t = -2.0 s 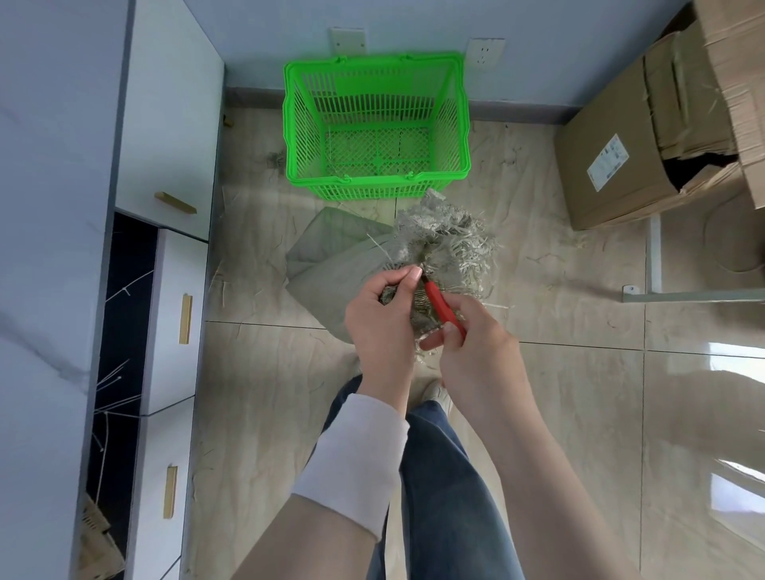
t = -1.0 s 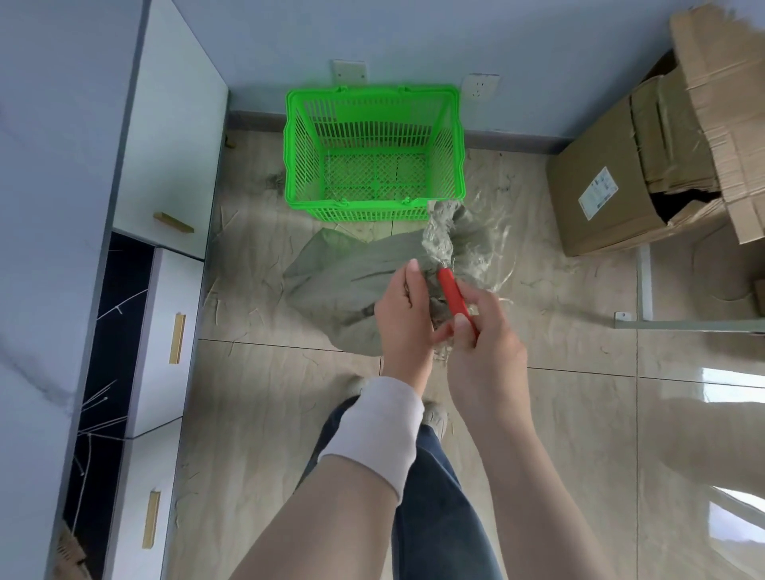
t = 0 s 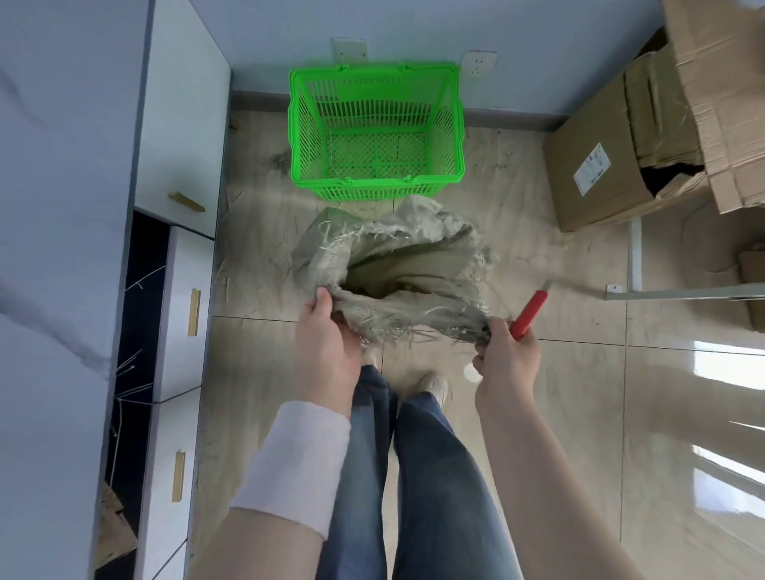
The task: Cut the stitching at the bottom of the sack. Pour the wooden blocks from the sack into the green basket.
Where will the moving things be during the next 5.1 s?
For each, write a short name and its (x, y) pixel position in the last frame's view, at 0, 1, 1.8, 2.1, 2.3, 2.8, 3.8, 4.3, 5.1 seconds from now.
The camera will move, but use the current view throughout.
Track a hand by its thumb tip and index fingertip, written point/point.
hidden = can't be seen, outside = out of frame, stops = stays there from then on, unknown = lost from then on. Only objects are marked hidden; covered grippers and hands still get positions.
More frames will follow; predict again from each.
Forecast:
grey-green woven sack: (388, 269) (367, 240) (400, 153) (387, 124) (387, 113) (359, 137) (414, 193) outside outside
red utility knife: (526, 317) (473, 307) (566, 97) (532, 22) outside outside hidden outside hidden
left hand: (327, 286)/(342, 278) (319, 180)/(349, 187) outside outside outside outside/(184, 35) outside unknown
right hand: (493, 322)/(497, 327) (455, 318)/(467, 265) (491, 128)/(553, 82) (478, 17)/(462, 45) outside outside unknown

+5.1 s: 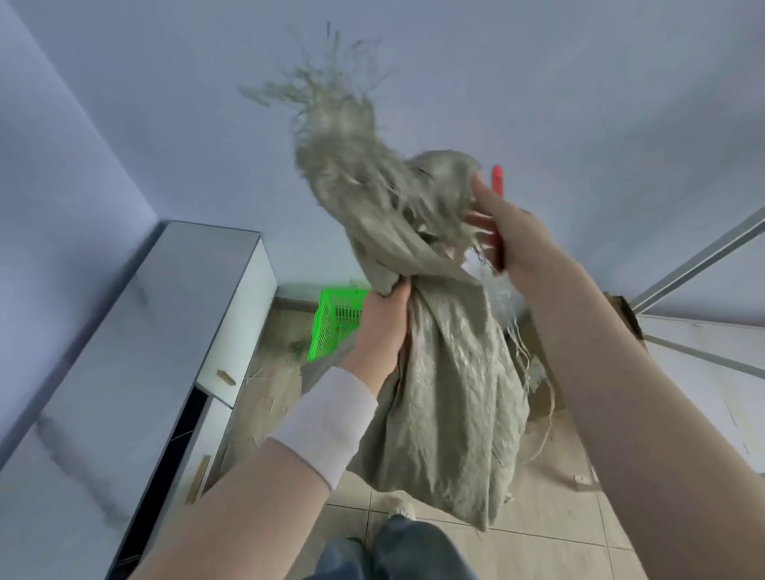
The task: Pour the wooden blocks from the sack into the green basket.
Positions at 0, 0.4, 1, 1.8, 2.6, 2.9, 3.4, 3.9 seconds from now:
grey-green woven sack: (424, 329) (424, 322) (416, 361) (408, 346) (432, 363) (419, 313) (382, 296) (389, 331)
red utility knife: (497, 209) (478, 301) (536, 257) (489, 276) (460, 323) (446, 293) (429, 285) (409, 311)
left hand: (413, 274)/(416, 278) (427, 232)/(441, 252) (364, 291)/(355, 286) (411, 379)/(374, 323) (422, 281)/(426, 293) (399, 316)/(365, 264) (355, 354)/(374, 321) (360, 377)/(366, 347)
right hand: (471, 172)/(469, 188) (431, 310)/(439, 310) (526, 256)/(520, 270) (452, 290)/(444, 300) (446, 318)/(448, 323) (428, 302)/(433, 303) (406, 282)/(403, 281) (401, 315)/(401, 316)

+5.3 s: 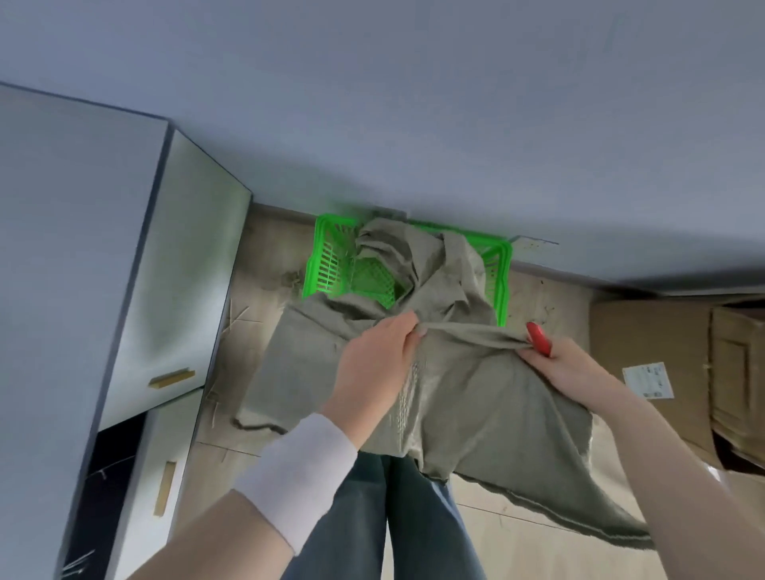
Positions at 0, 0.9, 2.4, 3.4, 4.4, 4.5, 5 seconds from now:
grey-green woven sack: (436, 377) (405, 345) (410, 299) (428, 303) (469, 313) (473, 309) (478, 321)
red utility knife: (540, 341) (485, 343) (501, 292) (561, 277) (587, 283) (603, 281) (639, 306)
left hand: (423, 319)/(411, 330) (368, 404)/(365, 329) (433, 261)/(449, 271) (409, 328)/(415, 316) (439, 246)/(429, 252) (421, 235)/(416, 237) (464, 260)/(459, 251)
right hand: (514, 346)/(503, 348) (462, 334)/(479, 316) (461, 272)/(462, 282) (501, 261)/(487, 276) (539, 265)/(520, 273) (549, 261)/(533, 266) (584, 287)/(586, 302)

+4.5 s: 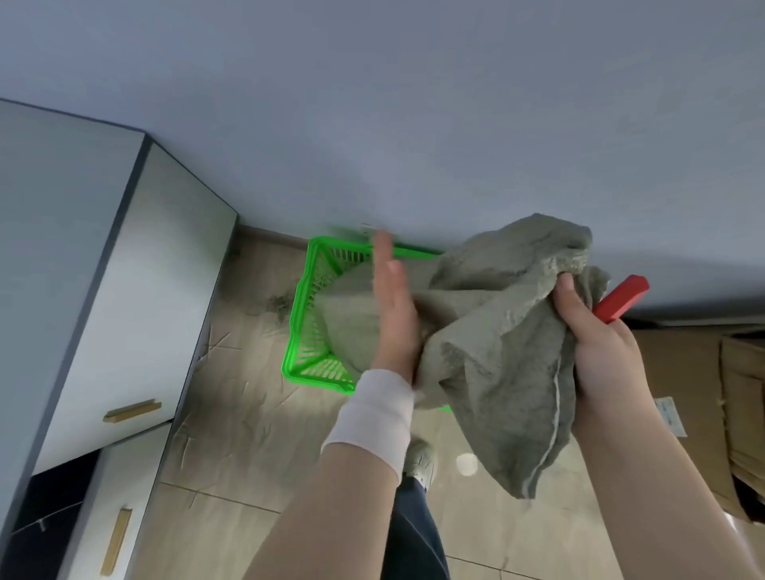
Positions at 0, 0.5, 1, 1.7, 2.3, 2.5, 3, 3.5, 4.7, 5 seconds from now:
red utility knife: (618, 301) (673, 329) hidden hidden hidden hidden hidden hidden hidden hidden
left hand: (408, 252)/(404, 256) (455, 273)/(449, 264) unknown
right hand: (553, 278)/(534, 285) (600, 305)/(606, 323) unknown

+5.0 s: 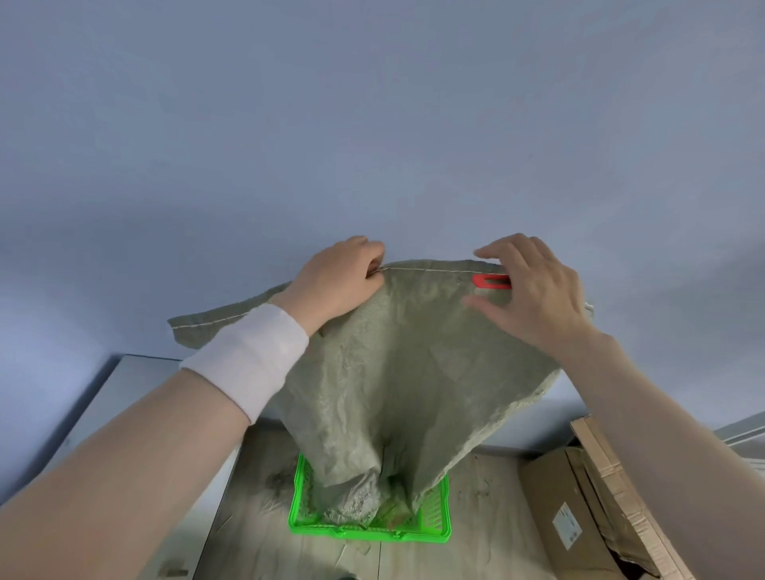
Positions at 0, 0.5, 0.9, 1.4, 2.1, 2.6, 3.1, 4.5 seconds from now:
grey-green woven sack: (394, 371) (403, 383) (412, 384) (395, 367) (421, 332) (426, 276) (402, 278) (413, 237)
red utility knife: (494, 281) (472, 274) (490, 255) (496, 274) (560, 239) (593, 142) (592, 113) (573, 102)
left hand: (377, 268)/(368, 275) (393, 253)/(402, 271) (444, 229)/(446, 250) (370, 227)/(372, 231) (367, 173)/(301, 131) (379, 103)/(373, 104) (450, 134)/outside (457, 93)/(438, 72)
right hand: (465, 291)/(480, 260) (423, 287)/(473, 295) (439, 241)/(428, 255) (453, 285)/(459, 288) (504, 266)/(488, 243) (538, 171)/(552, 169) (532, 139)/(537, 141) (541, 48)/(543, 84)

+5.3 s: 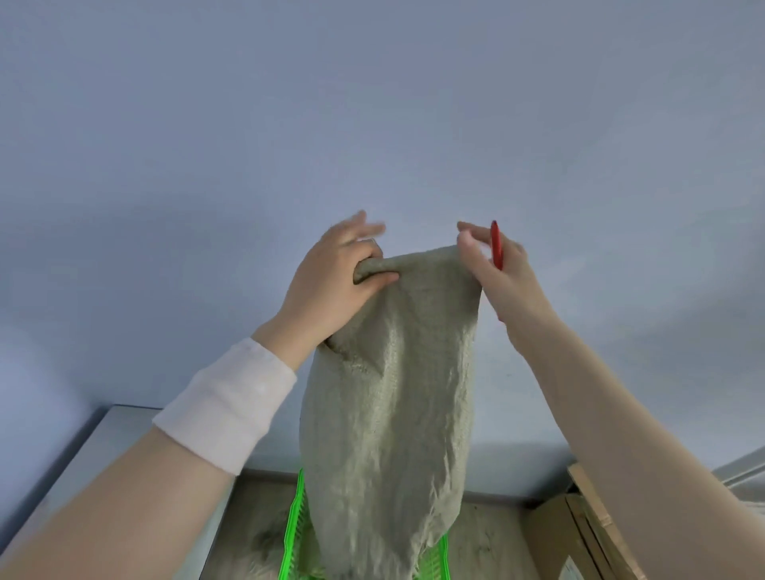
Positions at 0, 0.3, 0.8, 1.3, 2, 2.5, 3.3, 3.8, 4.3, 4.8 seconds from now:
grey-green woven sack: (392, 407) (399, 417) (387, 440) (387, 436) (386, 422) (378, 410) (362, 399) (371, 380) (395, 352) (403, 355)
red utility knife: (496, 248) (493, 282) (484, 347) (492, 353) (515, 362) (468, 369) (480, 368) (493, 404) (464, 478) (486, 391)
left hand: (396, 274)/(382, 268) (416, 332)/(412, 244) (393, 332)/(409, 319) (389, 420)/(424, 341) (407, 429)/(437, 340) (394, 346)/(413, 346) (405, 365)/(406, 349) (409, 389)/(361, 327) (388, 350)/(371, 340) (391, 366)/(383, 341)
right hand: (449, 240)/(452, 225) (454, 283)/(465, 300) (444, 311)/(439, 318) (454, 323)/(447, 329) (476, 351)/(483, 355) (420, 385)/(442, 342) (432, 382)/(452, 346) (461, 356)/(463, 360) (431, 393)/(430, 402) (438, 386)/(447, 378)

